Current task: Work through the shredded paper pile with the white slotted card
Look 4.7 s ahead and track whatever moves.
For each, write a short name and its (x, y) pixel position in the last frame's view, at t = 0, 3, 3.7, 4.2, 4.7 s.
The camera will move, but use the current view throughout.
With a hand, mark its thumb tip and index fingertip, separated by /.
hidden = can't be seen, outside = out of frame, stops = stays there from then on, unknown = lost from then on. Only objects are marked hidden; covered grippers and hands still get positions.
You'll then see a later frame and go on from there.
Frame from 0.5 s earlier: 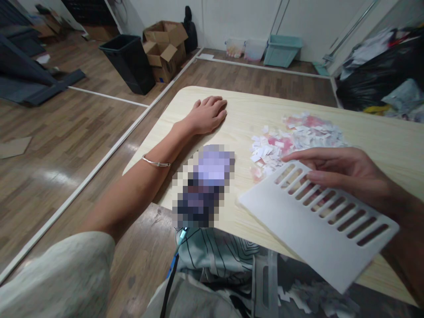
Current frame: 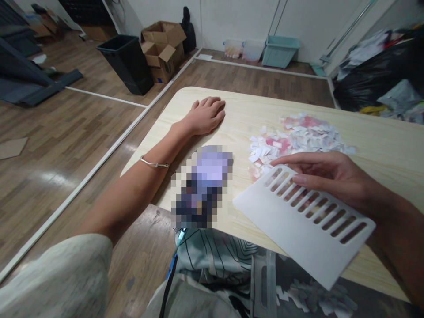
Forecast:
white slotted card: (305, 222) hidden (310, 234) (305, 237) (316, 238)

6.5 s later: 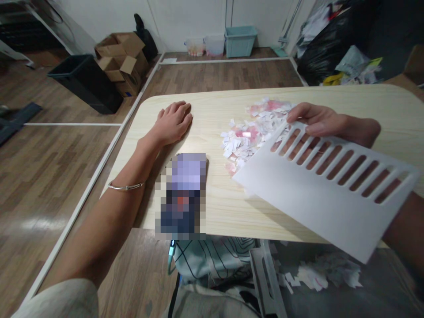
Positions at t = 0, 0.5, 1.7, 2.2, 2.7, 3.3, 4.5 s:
white slotted card: (327, 186) (328, 180) (330, 198) (330, 194) (315, 200) (309, 205) (306, 215)
small pink paper scrap: hidden hidden hidden hidden hidden (224, 195) (222, 208)
right hand: (290, 136)/(281, 123) (291, 132)/(290, 123) (289, 160)/(274, 153) (287, 151)/(282, 147) (279, 162)/(274, 154) (278, 171)/(273, 164) (268, 183)/(264, 177)

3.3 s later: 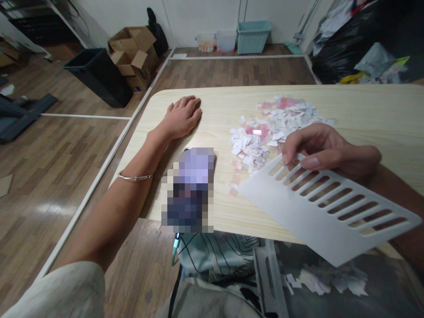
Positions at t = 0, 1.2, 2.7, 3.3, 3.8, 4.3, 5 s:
white slotted card: (326, 206) (321, 216) (287, 201) (286, 200) (286, 209) stops
small pink paper scrap: (233, 191) (230, 204) hidden (224, 208) (223, 225) stops
right hand: (293, 169)/(288, 161) (280, 181)/(276, 175) (258, 169)/(262, 163) (255, 166)/(262, 162) (255, 174)/(254, 170) (258, 172)/(254, 168) (256, 175)/(250, 170)

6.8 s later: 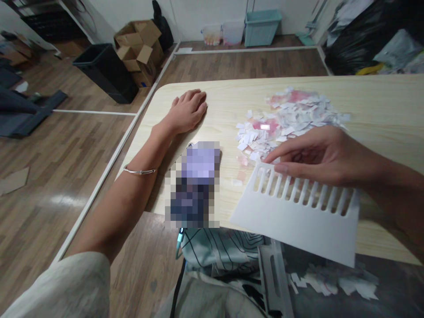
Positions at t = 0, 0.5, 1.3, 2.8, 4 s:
white slotted card: (299, 210) (318, 219) (327, 217) (294, 209) (326, 218)
right hand: (262, 173)/(259, 170) (275, 167)/(257, 159) (284, 174)/(284, 171) (281, 167)/(278, 171) (292, 166)/(272, 165)

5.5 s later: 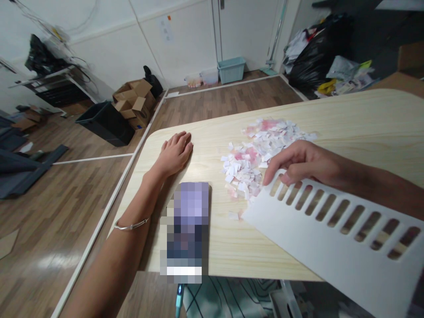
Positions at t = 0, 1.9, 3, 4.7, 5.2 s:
white slotted card: (338, 238) (333, 247) hidden (321, 242) (325, 246)
right hand: (274, 186)/(268, 188) (273, 191)/(268, 199) unknown

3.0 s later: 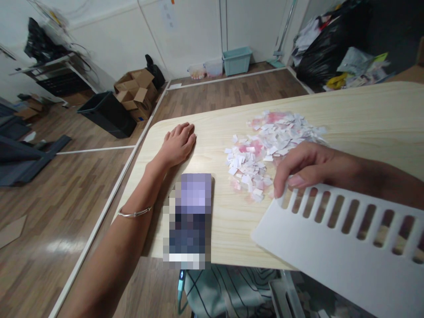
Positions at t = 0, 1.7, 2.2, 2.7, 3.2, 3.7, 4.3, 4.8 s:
white slotted card: hidden (337, 227) (339, 231) (346, 250) (340, 243) (335, 236) (338, 248) (335, 248)
small pink paper scrap: (250, 199) (250, 199) (249, 202) (248, 232) (243, 223) (243, 225) (249, 255) hidden

